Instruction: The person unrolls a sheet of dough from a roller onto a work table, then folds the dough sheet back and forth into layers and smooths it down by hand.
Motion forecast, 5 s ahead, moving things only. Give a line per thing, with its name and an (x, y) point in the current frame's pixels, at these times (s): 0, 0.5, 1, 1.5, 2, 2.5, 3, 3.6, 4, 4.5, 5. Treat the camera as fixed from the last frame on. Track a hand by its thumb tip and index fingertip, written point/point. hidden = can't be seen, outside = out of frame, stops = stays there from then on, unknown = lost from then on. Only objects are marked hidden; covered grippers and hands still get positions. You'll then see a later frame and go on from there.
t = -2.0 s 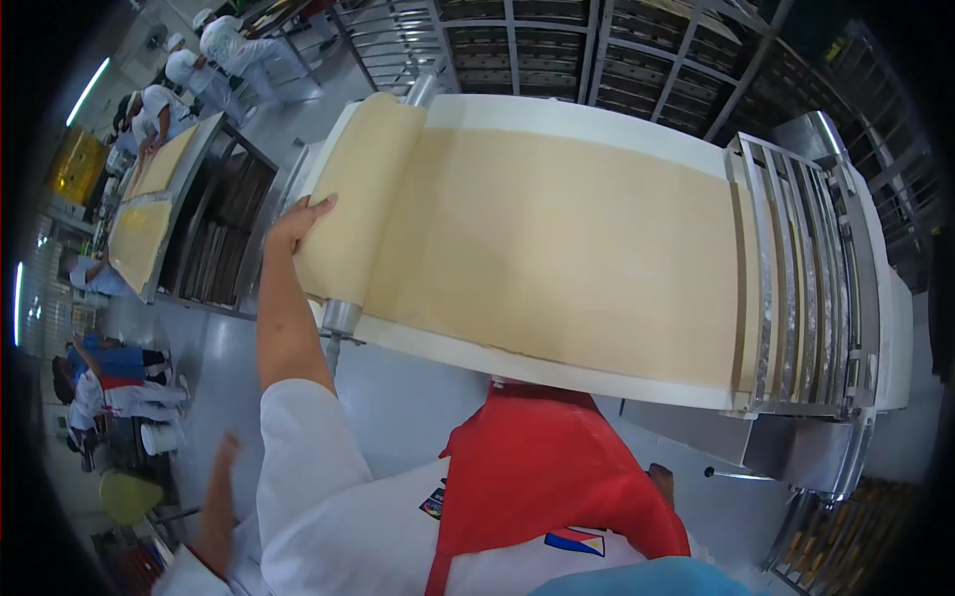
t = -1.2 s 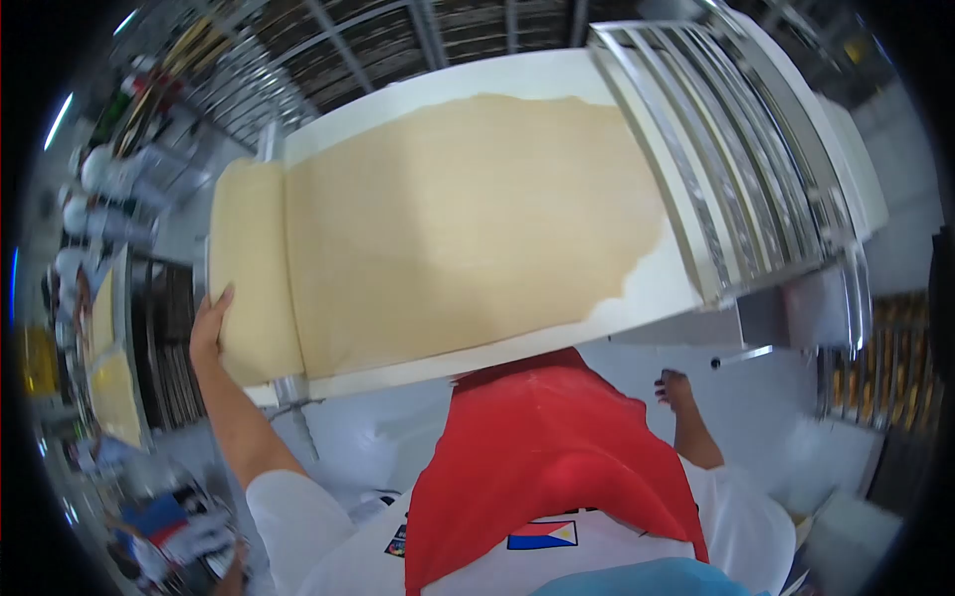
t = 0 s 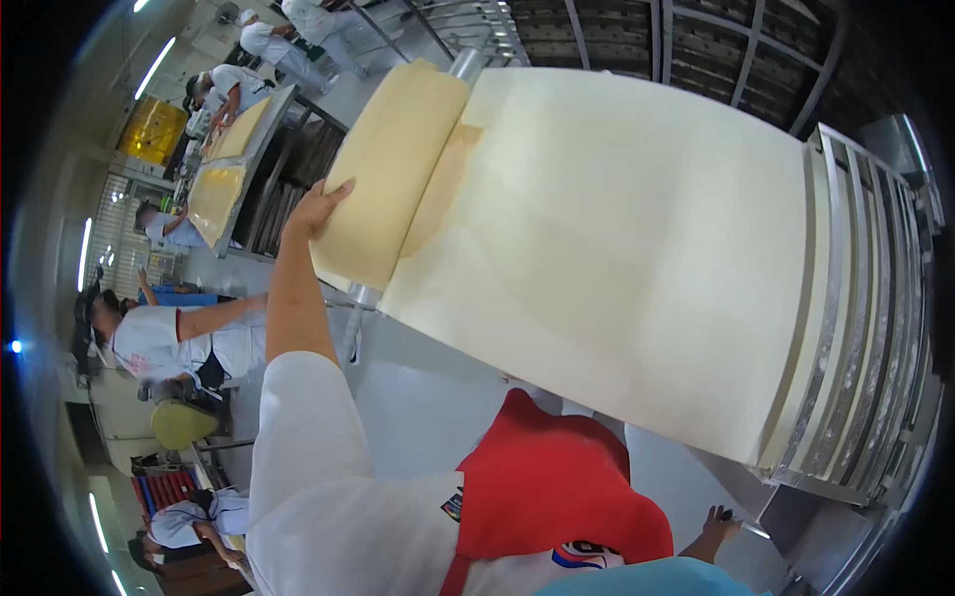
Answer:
pale yellow dough sheet: (391, 176) (388, 175) (364, 162) (377, 143) (380, 143) (359, 157) (315, 171) (349, 163) (273, 192) (214, 230) (205, 210)
left hand: (353, 184)/(339, 183) (341, 174)/(332, 178) (325, 159)/(340, 172) (369, 160)/(375, 141) (362, 182)/(332, 143) (358, 195)/(335, 149) (335, 210)/(313, 160) (312, 154)/(342, 146) (241, 189)/(267, 165) (200, 226)/(211, 209) (192, 209)/(204, 196)
right hand: (744, 518)/(733, 514) (750, 514)/(737, 516) (751, 542)/(746, 529) (714, 563)/(715, 564) (794, 560)/(796, 556) outside (318, 204)/(342, 186) (357, 127)/(374, 129) (275, 155)/(292, 156) (206, 209)/(215, 205) (208, 200)/(217, 189)

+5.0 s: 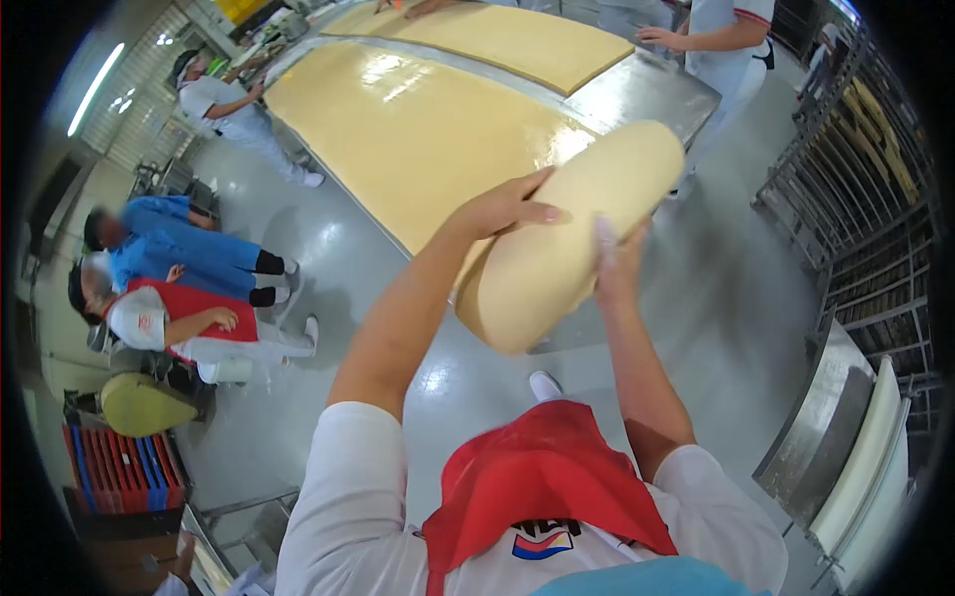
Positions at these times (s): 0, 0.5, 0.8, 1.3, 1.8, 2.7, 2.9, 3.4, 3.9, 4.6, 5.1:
pale yellow dough sheet: (567, 238) (431, 152) (413, 145) (356, 111) (319, 91) (296, 76) (295, 74) (288, 80) (284, 74) (283, 67) (303, 77)
left hand: (565, 218)/(566, 176) (386, 185)/(380, 163) (364, 163)/(371, 154) (328, 126)/(339, 129) (294, 122)/(297, 108) (274, 97)/(279, 93) (271, 95)/(275, 87) (268, 94)/(273, 78) (266, 90)/(274, 77) (267, 78)/(273, 71) (307, 60)/(312, 52)
right hand: (603, 218)/(630, 204) (418, 167)/(444, 138) (418, 131)/(453, 114) (359, 89)/(385, 77) (325, 91)/(338, 76) (296, 76)/(303, 71) (304, 68)/(309, 60) (301, 66)/(314, 58) (294, 65)/(308, 58) (298, 60)/(315, 51) (306, 69)/(317, 63)

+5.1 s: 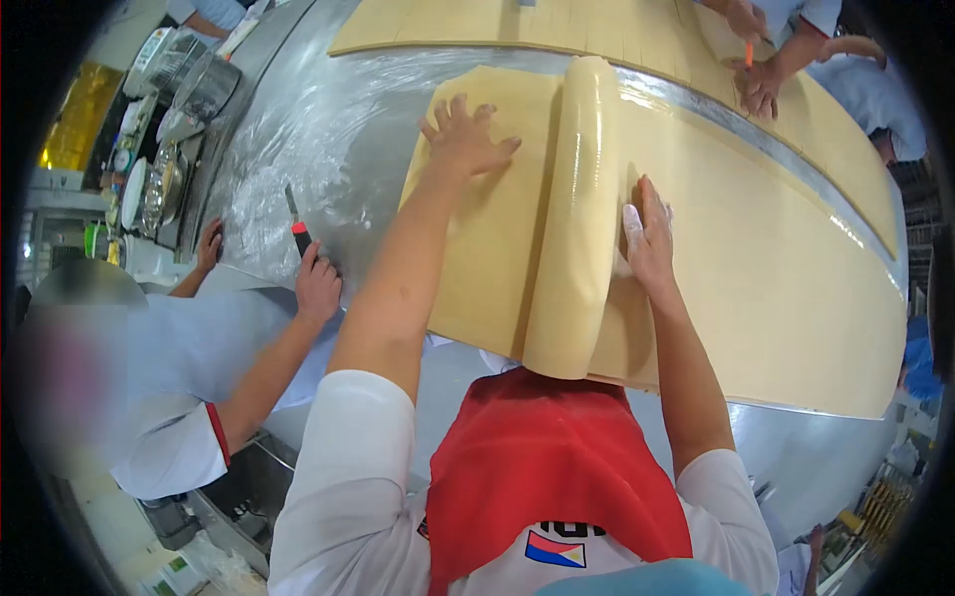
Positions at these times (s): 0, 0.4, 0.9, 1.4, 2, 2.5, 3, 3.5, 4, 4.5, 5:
pale yellow dough sheet: (657, 246) (652, 247) (645, 249) (631, 253) (638, 256) (641, 255) (642, 260) (656, 260) (561, 287) (509, 234) (527, 208)
left hand: (514, 142)/(488, 106) (521, 148)/(500, 110) (516, 150)/(498, 114) (467, 168)/(456, 139) (518, 153)/(504, 113) (484, 144)/(471, 118) (388, 358)/(406, 359) (350, 325)/(382, 303) (364, 336)/(356, 319) (358, 286)/(330, 247) (358, 252)/(341, 215)

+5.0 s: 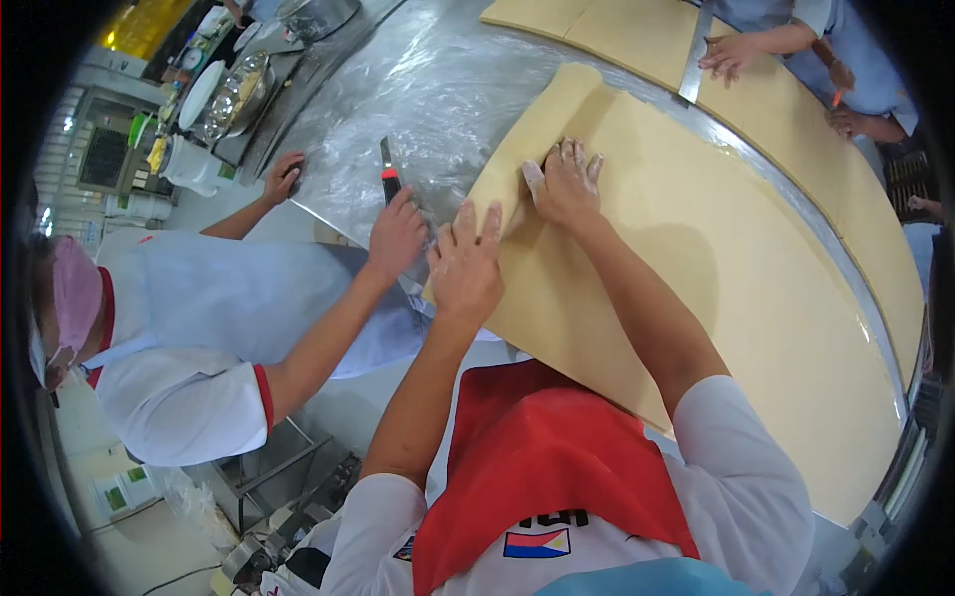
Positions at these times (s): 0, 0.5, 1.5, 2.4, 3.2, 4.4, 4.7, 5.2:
pale yellow dough sheet: (679, 276) (655, 241) (612, 227) (606, 233) (624, 250) (693, 295) (682, 300) (667, 307)
left hand: (495, 254)/(492, 210) (462, 217)/(450, 177) (348, 260)/(350, 260) (398, 277)/(413, 268) (477, 275)/(478, 260) (560, 346)/(564, 333) (573, 354)/(579, 346) (555, 354)/(572, 362)
right hand: (529, 165)/(563, 143) (487, 153)/(504, 117) (559, 90)/(586, 68) (599, 91)/(604, 72) (593, 91)/(597, 81) (704, 117)/(705, 107) (704, 118)/(705, 109) (705, 162)/(736, 154)

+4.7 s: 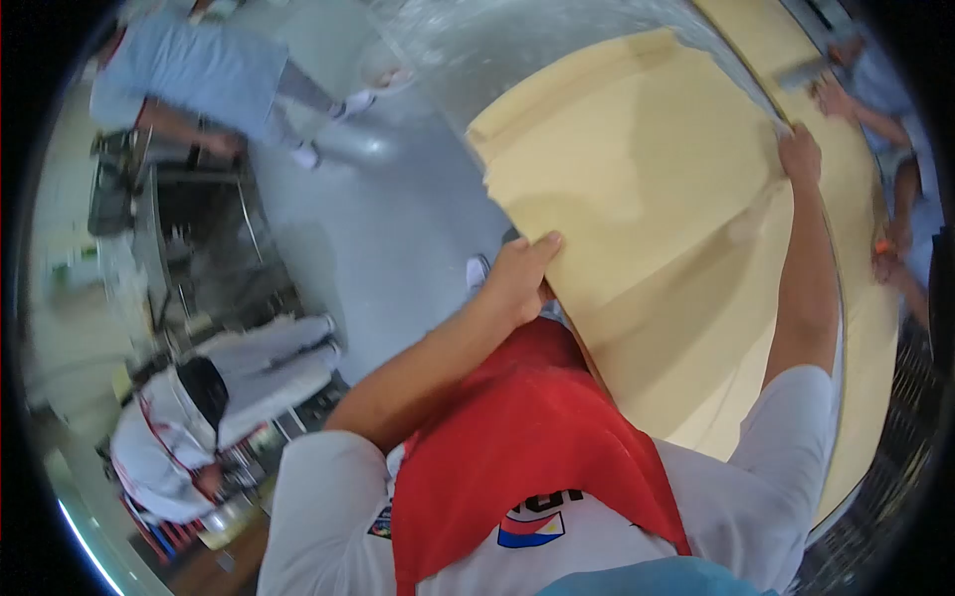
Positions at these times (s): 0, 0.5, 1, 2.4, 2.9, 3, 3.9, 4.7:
pale yellow dough sheet: (686, 261) (670, 255) (662, 240) (689, 276) (704, 297) (705, 297) (700, 274) (699, 287)
left hand: (558, 234)/(566, 235) (539, 226)/(551, 246) (549, 179)/(555, 189) (514, 244)/(510, 238) (557, 252)/(560, 251) (569, 267)/(575, 257) (593, 268)/(596, 254) (602, 266)/(602, 249)
right hand: (787, 133)/(791, 128) (770, 161)/(800, 178) (769, 175)/(775, 180) (756, 153)/(777, 145) (760, 148)/(769, 143) (766, 133)/(772, 135) (768, 149)/(772, 149) (778, 142)/(774, 143)

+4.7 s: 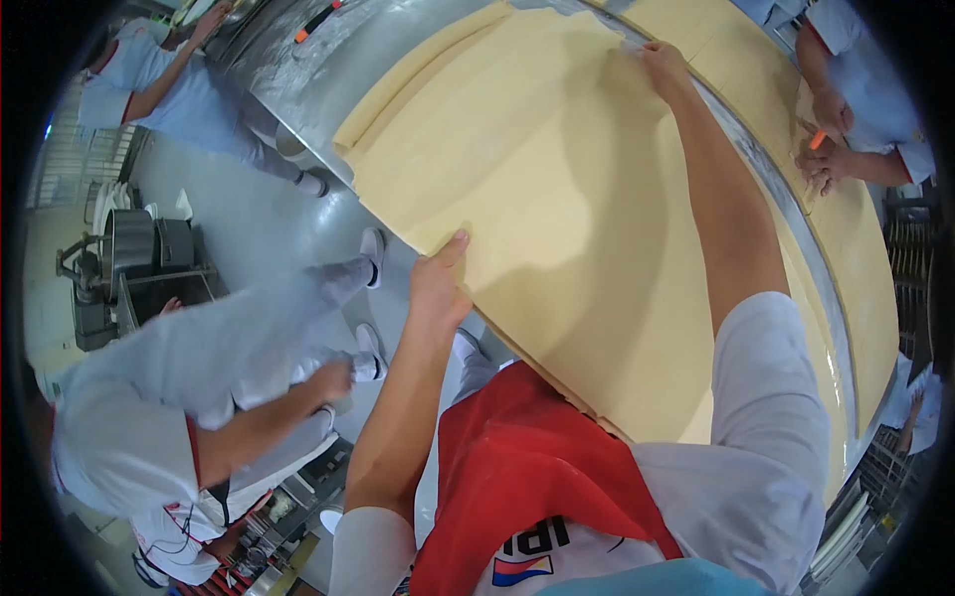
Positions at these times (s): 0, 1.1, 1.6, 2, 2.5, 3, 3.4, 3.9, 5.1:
pale yellow dough sheet: (597, 223) (612, 244) (627, 265) (614, 243) (590, 227) (617, 215) (626, 196) (623, 203) (630, 226)
left hand: (465, 233)/(467, 220) (547, 354)/(553, 321) (550, 349)/(554, 328) (420, 260)/(446, 253) (438, 230)/(407, 198) (642, 86)/(658, 47) (627, 77)/(649, 72) (644, 73)/(655, 40) (658, 98)/(680, 70)
right hand: (634, 51)/(635, 56) (747, 97)/(751, 89) (739, 131)/(741, 127) (660, 80)/(668, 70) (667, 86)/(675, 85) (687, 118)/(699, 112) (698, 130)/(702, 125) (729, 124)/(732, 140) (722, 152)/(722, 142)

